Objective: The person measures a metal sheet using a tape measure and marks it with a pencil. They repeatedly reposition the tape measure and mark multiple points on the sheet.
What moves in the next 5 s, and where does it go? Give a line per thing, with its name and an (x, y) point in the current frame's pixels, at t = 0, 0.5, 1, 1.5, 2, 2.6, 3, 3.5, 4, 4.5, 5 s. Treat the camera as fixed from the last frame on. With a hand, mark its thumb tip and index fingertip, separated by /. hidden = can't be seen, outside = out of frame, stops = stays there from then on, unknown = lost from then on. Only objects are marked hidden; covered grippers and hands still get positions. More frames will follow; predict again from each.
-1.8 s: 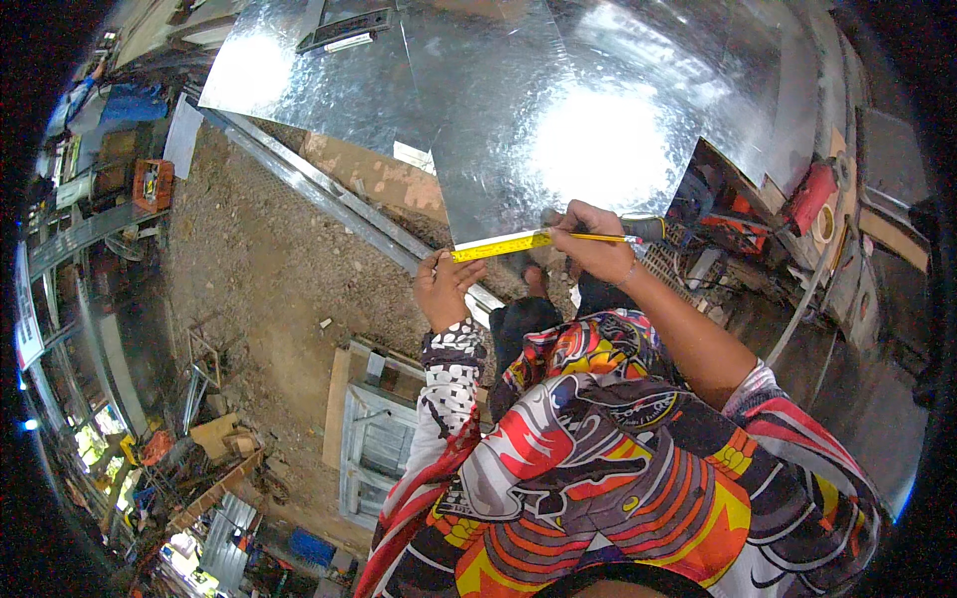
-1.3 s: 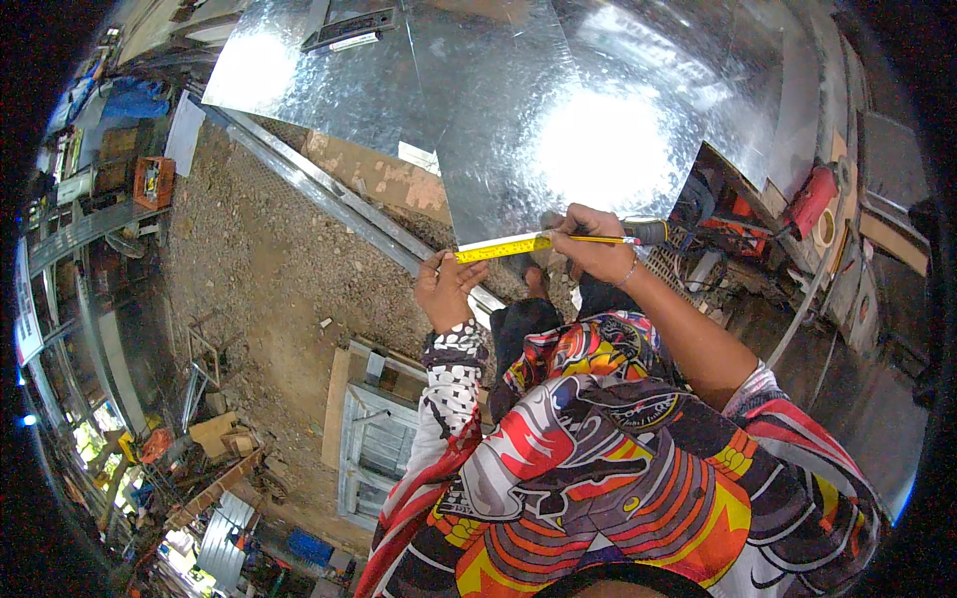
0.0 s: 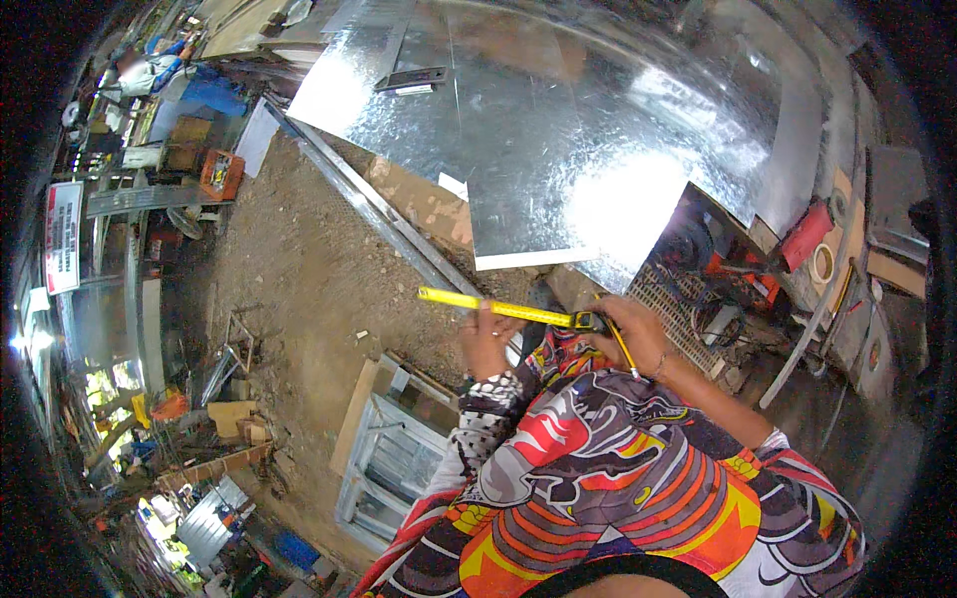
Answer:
yellow and black tape measure: (556, 317) (554, 275) (551, 241) (559, 249) (566, 250) stops
yellow pencil: (622, 347) (610, 314) (616, 251) (621, 260) (629, 263) (628, 266) (641, 276) (607, 291) stops
left hand: (491, 307)/(491, 304) (540, 286)/(538, 293) (529, 248)/(511, 242) (539, 256)/(522, 248) (548, 259)/(529, 255) stops
right hand: (590, 339)/(592, 306) (581, 284)/(574, 255) (600, 238)/(601, 229) (609, 245)/(609, 237) (617, 251)/(614, 241) (615, 251)/(615, 243) (605, 251)/(606, 239) (588, 272)/(595, 267) stops

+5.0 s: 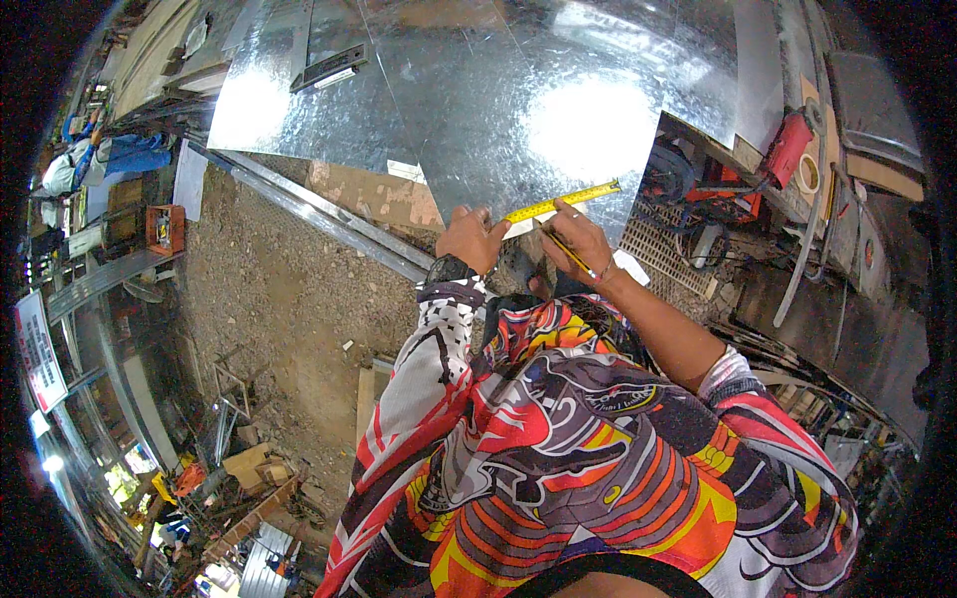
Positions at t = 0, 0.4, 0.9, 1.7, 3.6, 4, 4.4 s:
yellow pencil: (568, 250) (575, 245) (579, 247) (591, 243) (595, 243) (592, 236) (602, 235)
right hand: (545, 237)/(551, 229) (546, 229)/(556, 223) (552, 229)/(561, 222) (564, 229)/(570, 202) (571, 224)/(578, 205) (570, 220)/(578, 204) (575, 214)/(581, 198)

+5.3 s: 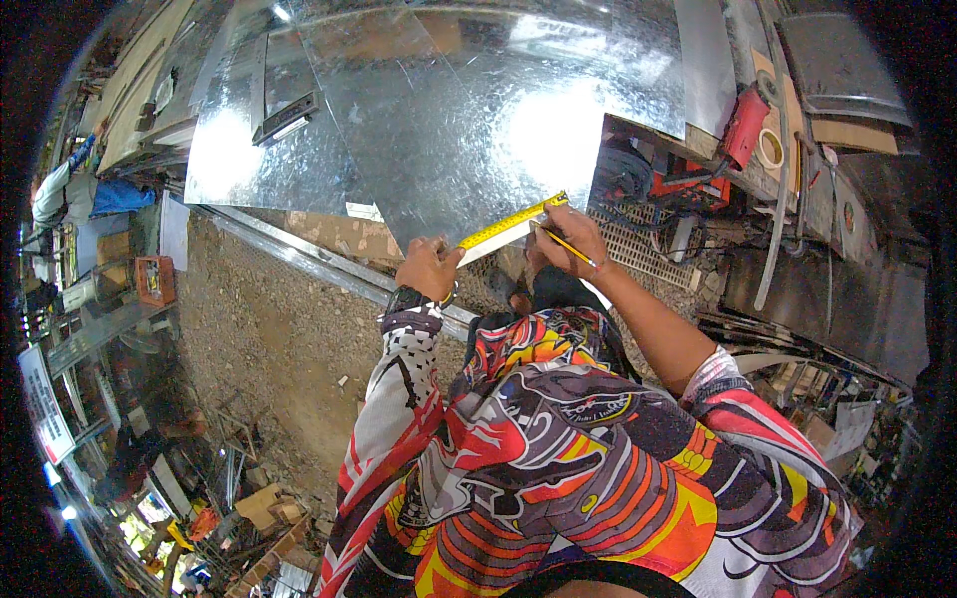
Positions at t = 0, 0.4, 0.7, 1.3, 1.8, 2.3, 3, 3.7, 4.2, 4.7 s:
yellow and black tape measure: (486, 233) (484, 234) (485, 234) (482, 235) (488, 230) (482, 233) (444, 247) (464, 278) (436, 268) (404, 256)
yellow pencil: (568, 247) (567, 246) (568, 247) (566, 248) (569, 247) (563, 246) (623, 233) (652, 225) (701, 254) (710, 251)
left hand: (459, 254)/(440, 246) (456, 253)/(438, 247) (458, 253)/(440, 249) (457, 252)/(438, 246) (458, 254)/(439, 244) (456, 254)/(437, 249) (445, 244)/(430, 246) (447, 229)/(423, 222) (445, 176)/(422, 145) (473, 236)/(438, 193)
right hand: (540, 234)/(547, 218) (539, 233)/(544, 212) (540, 233)/(544, 209) (540, 234)/(544, 209) (540, 233)/(546, 209) (536, 233)/(541, 214) (587, 191)/(583, 188) (653, 186)/(657, 180) (698, 221)/(710, 209) (705, 217)/(725, 210)

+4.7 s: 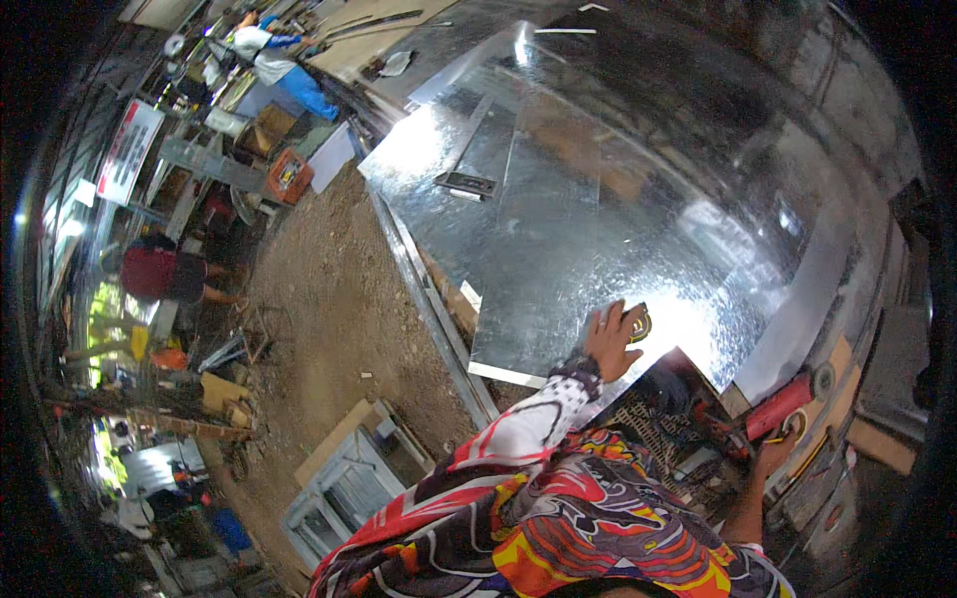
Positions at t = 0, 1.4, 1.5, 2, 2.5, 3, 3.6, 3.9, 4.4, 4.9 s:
yellow and black tape measure: (637, 321) (650, 259) stops
yellow pencil: (775, 441) (626, 526) (618, 528) (623, 527) (644, 509) (667, 488) (574, 498) (571, 437) (583, 410) (580, 409)
steel try square with black handle: (459, 173) (476, 158) (473, 156) (496, 126) (577, 312) (673, 384) (594, 417) (582, 359) (590, 327) (588, 325)
metal sheet with taped edge: (541, 239) (541, 239) (541, 239) (541, 239) (541, 239) (543, 197) (577, 224) (566, 218) (600, 246) (600, 246)
left hand: (643, 337)/(640, 289) (462, 181)/(475, 155) (461, 177)/(473, 151) (489, 148)/(497, 126) (563, 363)/(586, 346) (482, 296)/(479, 282) (523, 341)/(522, 339) (495, 326)/(494, 313) (533, 391)/(581, 349) (534, 383)/(581, 347)
right hand: (786, 413)/(801, 414) (640, 528)/(661, 530) (639, 523)/(657, 525) (652, 499)/(663, 501) (610, 350)/(581, 343) (690, 440)/(668, 424) (603, 468)/(590, 447) (596, 403)/(581, 386) (597, 368)/(589, 351) (586, 366)/(579, 350)

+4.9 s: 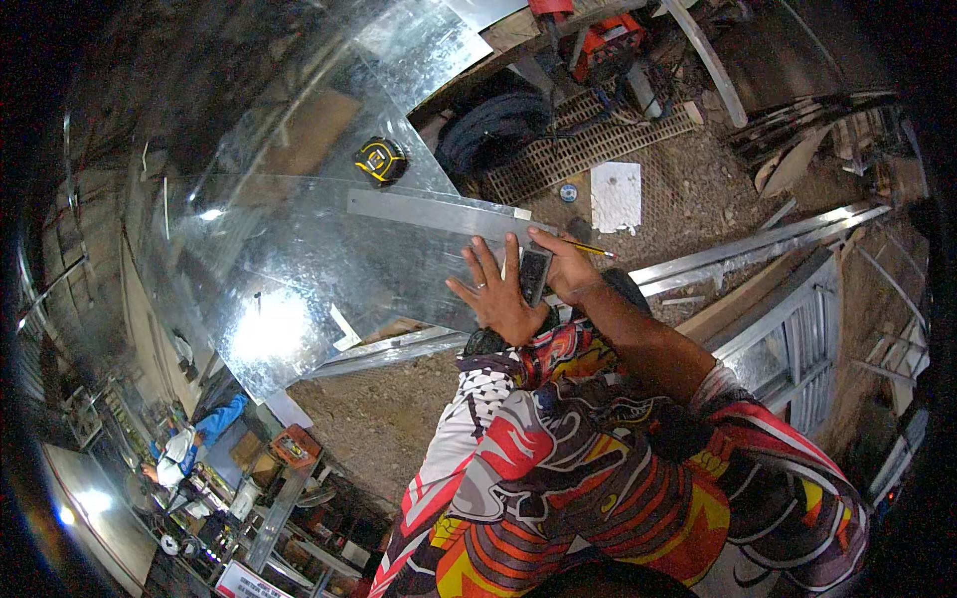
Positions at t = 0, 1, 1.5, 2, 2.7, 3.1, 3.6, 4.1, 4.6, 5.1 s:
yellow pencil: (586, 248) (589, 250) (586, 249) (594, 234) (576, 189) (565, 182) (599, 222) (583, 238) stops
steel try square with black handle: (484, 223) (484, 216) (484, 214) (486, 212) (489, 204) (490, 202) (492, 200) (491, 219) stops
right hand: (535, 232)/(516, 234) (546, 217)/(520, 221) (548, 215)/(521, 220) (571, 212)/(560, 215) (547, 197)/(547, 191) (544, 198)/(544, 191) (564, 213)/(558, 217) (548, 239)/(541, 235) (554, 226)/(548, 229) (552, 230)/(547, 231)

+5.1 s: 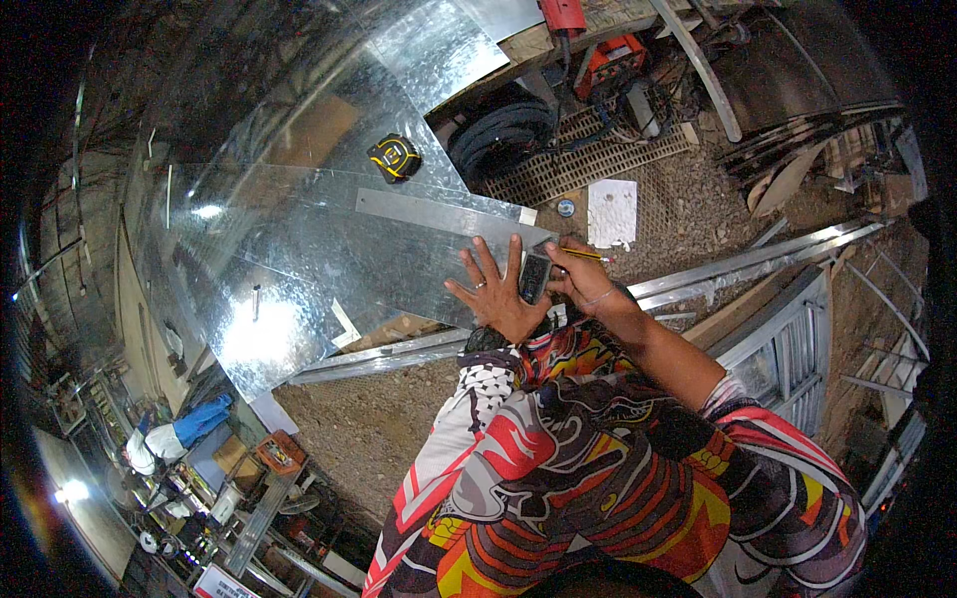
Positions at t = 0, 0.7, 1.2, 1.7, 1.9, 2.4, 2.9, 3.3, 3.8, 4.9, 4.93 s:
yellow pencil: (583, 254) (582, 256) (579, 248) (588, 214) (583, 216) (582, 216) (581, 215) (609, 221) (682, 200) outside outside
steel try square with black handle: (489, 227) (489, 226) (489, 226) (490, 224) (490, 224) (490, 223) (491, 222) (492, 221) (570, 168) outside outside
right hand: (548, 247)/(543, 248) (549, 247)/(544, 249) (552, 241)/(544, 245) (572, 213)/(566, 206) (562, 217)/(557, 210) (559, 216)/(553, 211) (557, 217)/(551, 211) (573, 205)/(566, 205) (643, 187)/(638, 185) outside outside

